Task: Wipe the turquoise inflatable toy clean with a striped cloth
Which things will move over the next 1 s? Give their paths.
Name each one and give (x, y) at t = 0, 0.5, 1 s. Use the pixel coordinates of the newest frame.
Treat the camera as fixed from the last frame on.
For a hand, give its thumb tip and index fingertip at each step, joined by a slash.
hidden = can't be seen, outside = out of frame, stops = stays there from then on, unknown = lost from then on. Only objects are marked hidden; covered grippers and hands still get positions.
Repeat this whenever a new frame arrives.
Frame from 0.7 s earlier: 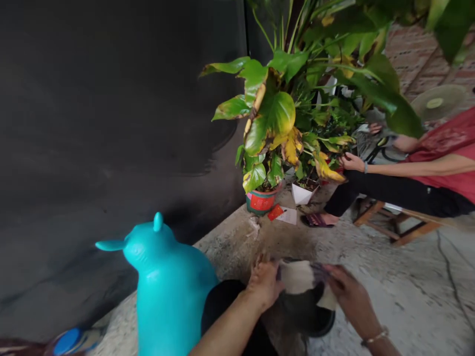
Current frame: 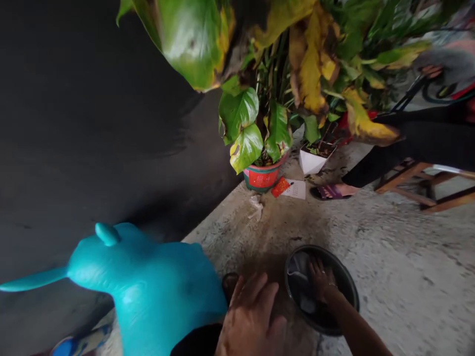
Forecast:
white and purple striped cloth: (303, 274) (309, 281) (312, 284)
left hand: (272, 317)/(276, 286) (283, 319)/(283, 288) (271, 311)/(278, 282)
right hand: (319, 294)/(308, 265) (318, 283)/(312, 275) (313, 287)/(312, 285)

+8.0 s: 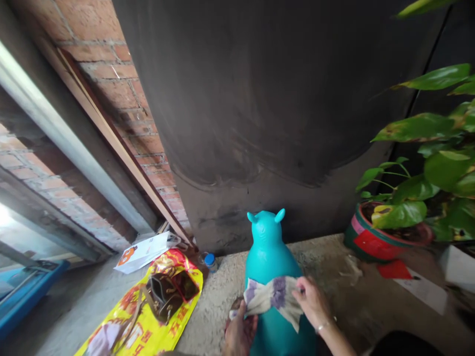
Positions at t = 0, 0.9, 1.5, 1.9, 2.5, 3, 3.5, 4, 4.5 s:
white and purple striped cloth: (274, 297) (289, 275) (300, 265) (302, 267) (308, 293) (284, 269) (277, 292) (273, 297) (273, 294)
left hand: (246, 298)/(247, 304) (240, 258)/(230, 268) (314, 275)/(289, 248) (300, 287)/(295, 265) (305, 305)/(306, 305) (259, 260)/(259, 264) (251, 318)/(257, 319) (265, 314)/(256, 291) (269, 297)/(259, 280)
right hand: (293, 294)/(295, 291) (309, 241)/(305, 244) (315, 244)/(306, 245) (321, 252)/(307, 246) (339, 261)/(323, 254) (322, 242)/(315, 242) (318, 334)/(314, 335) (287, 303)/(292, 287) (282, 287)/(290, 274)

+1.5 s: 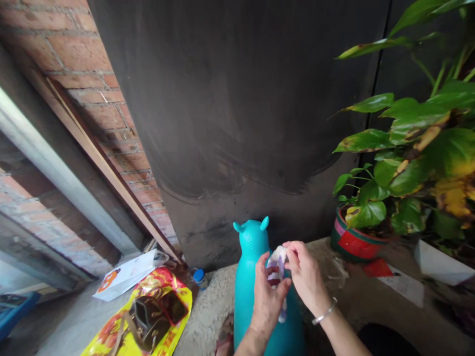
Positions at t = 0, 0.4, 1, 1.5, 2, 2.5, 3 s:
white and purple striped cloth: (278, 269) (278, 269) (283, 294) (266, 275) (265, 301) stops
left hand: (290, 277)/(270, 254) (278, 290)/(275, 269) (284, 307)/(285, 307) (243, 269)/(243, 272) (239, 331)/(245, 332) (254, 326)/(245, 303) (259, 307)/(248, 291)
right hand: (289, 247)/(284, 249) (289, 253)/(281, 250) (302, 260)/(294, 256) (297, 245)/(293, 246) (305, 339)/(301, 341) (275, 312)/(280, 295) (271, 296)/(278, 282)

